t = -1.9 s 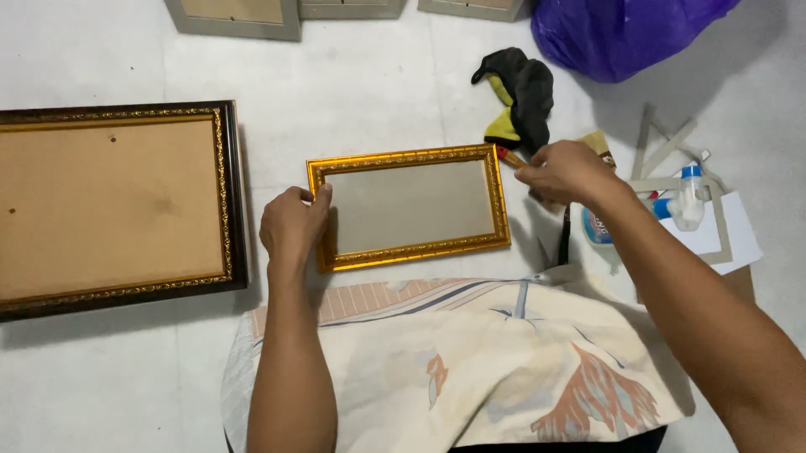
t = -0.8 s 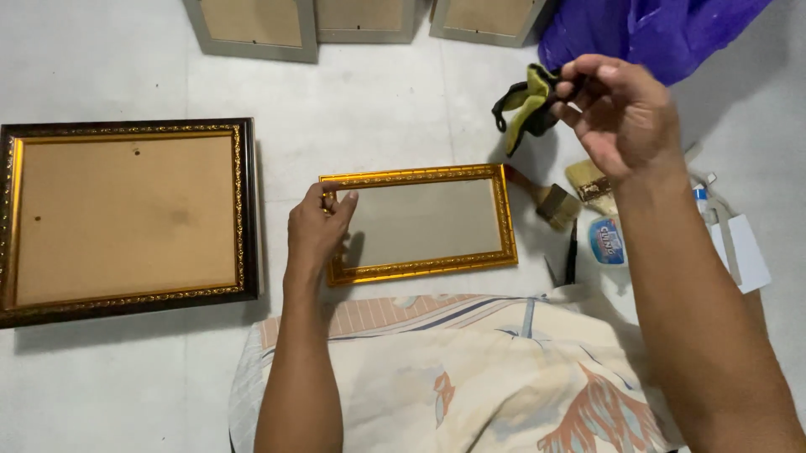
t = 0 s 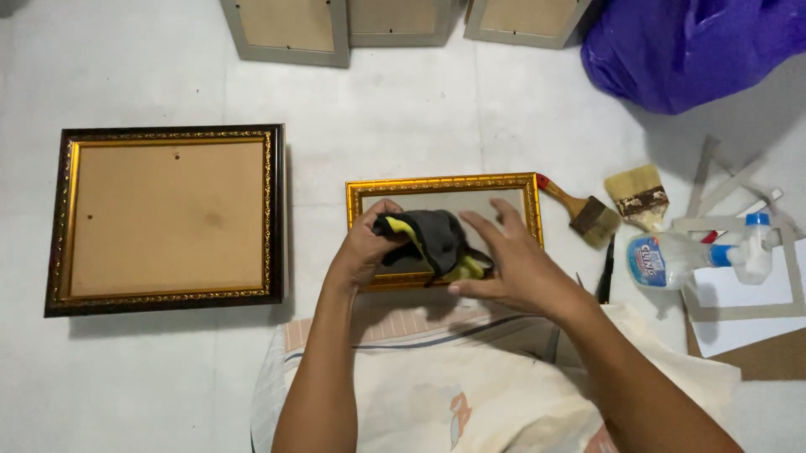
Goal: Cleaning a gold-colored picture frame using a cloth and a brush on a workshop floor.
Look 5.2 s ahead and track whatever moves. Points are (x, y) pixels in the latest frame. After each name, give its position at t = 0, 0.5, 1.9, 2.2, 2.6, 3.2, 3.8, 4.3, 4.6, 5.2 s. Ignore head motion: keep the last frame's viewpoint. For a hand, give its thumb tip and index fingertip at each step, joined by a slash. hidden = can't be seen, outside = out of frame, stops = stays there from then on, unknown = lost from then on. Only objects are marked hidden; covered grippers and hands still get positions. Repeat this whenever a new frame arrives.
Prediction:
small gold picture frame: (451, 208) (451, 208) (451, 208) (451, 208) (451, 208) (435, 231) (427, 243) (433, 239) (437, 240) (439, 236)
yellow and black cloth: (435, 243) (437, 248) (456, 213) (437, 235) (494, 238) (490, 236) (501, 262) stops
paintbrush with red-tipped handle: (579, 209) (579, 209) (579, 209) (579, 209) (579, 209) (579, 209) (569, 208) (573, 200) (579, 199) (586, 179)
left hand: (418, 236)/(404, 220) (440, 255)/(430, 206) (397, 221)/(399, 208) (404, 218)/(401, 223) (440, 252)/(437, 247) (361, 244)/(340, 218) stops
right hand: (445, 293)/(460, 211) (456, 267)/(462, 256) (542, 201)/(532, 190) (487, 269)/(503, 263) (538, 201)/(491, 186) (481, 257)/(487, 238) (527, 227)/(536, 222) (529, 229)/(530, 222) (538, 229)/(546, 208) (498, 250)/(512, 231)

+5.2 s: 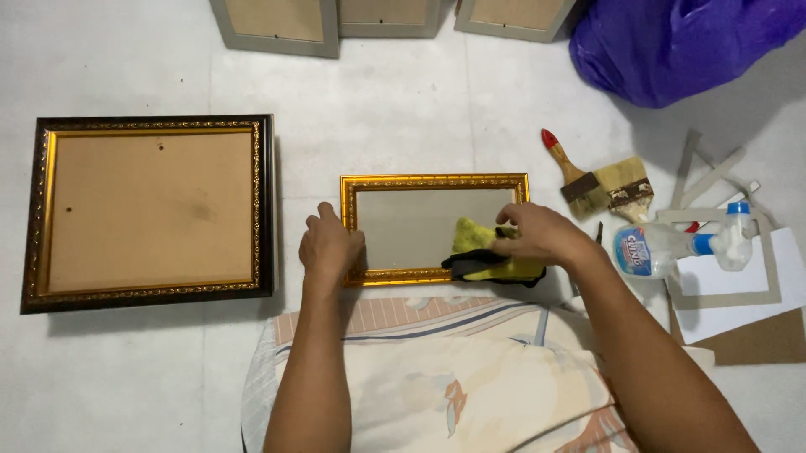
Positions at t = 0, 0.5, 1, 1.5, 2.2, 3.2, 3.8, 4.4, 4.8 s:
small gold picture frame: (436, 229) (433, 200) stops
yellow and black cloth: (491, 252) (450, 235) (444, 240) (453, 235) (465, 229) (426, 235) (402, 263) (408, 258) (432, 228)
left hand: (356, 238)/(331, 218) (447, 252)/(430, 208) (433, 232)/(441, 228) (431, 227)/(433, 217) (441, 262)/(432, 219) (394, 212)/(386, 198) (371, 216)/(377, 199) (382, 218)/(391, 196) (366, 204)/(385, 193)
right hand: (492, 243)/(505, 225) (475, 216)/(487, 232) (503, 188)/(499, 162) (514, 181)/(513, 155) (533, 177)/(528, 149) (515, 206)/(515, 198) (451, 302)/(432, 287) (449, 270)/(440, 245) (476, 217)/(468, 201)

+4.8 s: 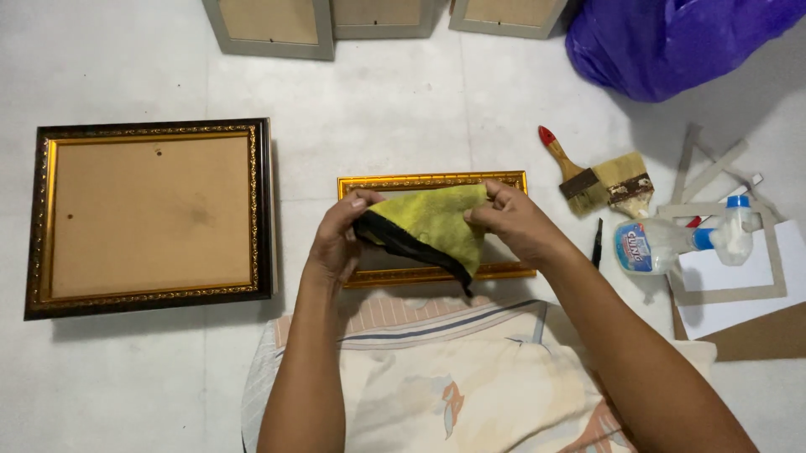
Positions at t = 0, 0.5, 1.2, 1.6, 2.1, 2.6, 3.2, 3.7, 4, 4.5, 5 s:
small gold picture frame: (431, 264) (431, 264) (430, 227) (429, 229) (434, 227) (437, 234) (426, 232) (434, 232) (435, 233) (433, 232) (428, 232)
yellow and black cloth: (428, 229) (446, 239) (438, 249) (436, 251) (408, 238) (398, 220) (496, 219) (398, 213) (404, 234) (401, 206) (425, 245)
left hand: (360, 206)/(380, 195) (419, 246)/(416, 243) (366, 215)/(353, 214) (346, 208)/(335, 205) (341, 238)/(333, 222) (338, 238)/(332, 221) (341, 239)/(334, 224) (334, 238)/(335, 222) (332, 240)/(335, 224) (336, 239)/(333, 223) (347, 241)/(334, 224)
right hand: (471, 218)/(464, 202) (469, 219)/(465, 201) (459, 240)/(464, 215) (476, 251)/(486, 226) (380, 269)/(385, 229) (369, 249)/(358, 210) (473, 246)/(472, 204) (366, 247)/(354, 208) (375, 297)/(352, 265) (362, 226)/(357, 206) (393, 287)/(382, 270)

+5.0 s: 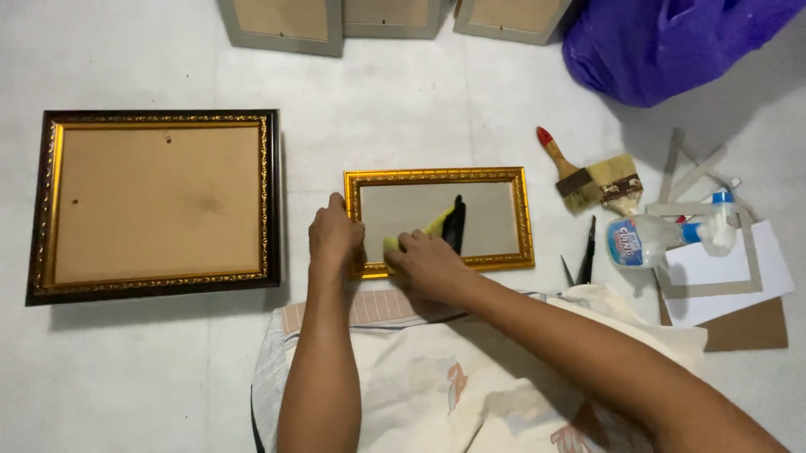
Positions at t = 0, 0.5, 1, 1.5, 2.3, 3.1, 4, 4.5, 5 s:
yellow and black cloth: (435, 233) (531, 238) (484, 221) (443, 201) (400, 194) (522, 200) (534, 209) (540, 258) (546, 225)
right hand: (403, 274)/(392, 257) (503, 259)/(500, 244) (447, 229)/(452, 203) (414, 232)/(405, 199) (358, 185)/(360, 177) (514, 189)/(513, 176) (525, 189)/(521, 172) (522, 242)/(534, 226) (540, 210)/(527, 184)

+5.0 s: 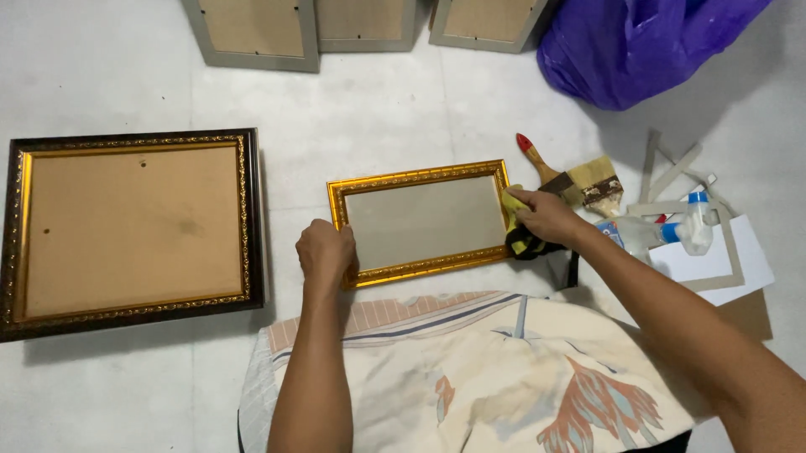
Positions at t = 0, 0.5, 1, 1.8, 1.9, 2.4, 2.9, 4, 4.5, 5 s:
yellow and black cloth: (525, 229) (523, 287) (382, 325) (380, 271) (387, 276) (492, 228) (438, 210) (404, 214) (406, 230) (402, 199)
left hand: (344, 233)/(332, 240) (346, 233)/(337, 241) (332, 214)/(334, 234) (327, 201)/(321, 212) (338, 210)/(325, 217) (348, 238)/(329, 218) (349, 238)/(331, 219) (342, 230)/(339, 222) (343, 231)/(328, 225) (344, 231)/(333, 220)
right hand: (519, 215)/(505, 190) (494, 269)/(511, 263) (363, 306)/(390, 306) (351, 279)/(356, 259) (358, 295)/(354, 278) (484, 224)/(488, 204) (411, 229)/(400, 209) (378, 248)/(357, 229) (376, 269)/(360, 251) (366, 219)/(353, 205)

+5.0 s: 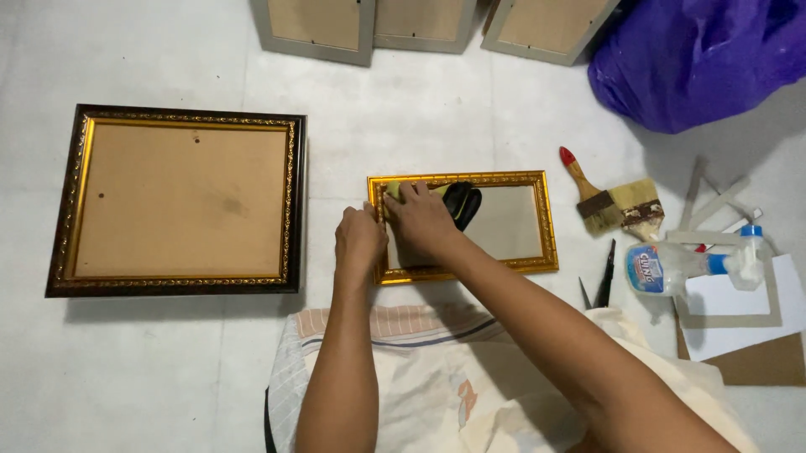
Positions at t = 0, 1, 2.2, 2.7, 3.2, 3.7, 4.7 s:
small gold picture frame: (466, 228) (462, 223) (457, 227) (459, 224) (465, 225) (475, 184) (466, 226)
yellow and black cloth: (443, 201) (472, 225) (608, 268) stops
left hand: (378, 227)/(367, 214) (384, 228)/(369, 212) (384, 233)/(362, 224) (387, 220)/(367, 227) (383, 208)/(369, 225) (369, 172)/(367, 181) (380, 241)/(367, 234)
right hand: (399, 217)/(388, 201) (430, 260)/(420, 227) (548, 234)/(555, 218) (534, 227)/(553, 218) (539, 218)/(552, 220) (593, 177)/(587, 176) (548, 231)/(554, 213)

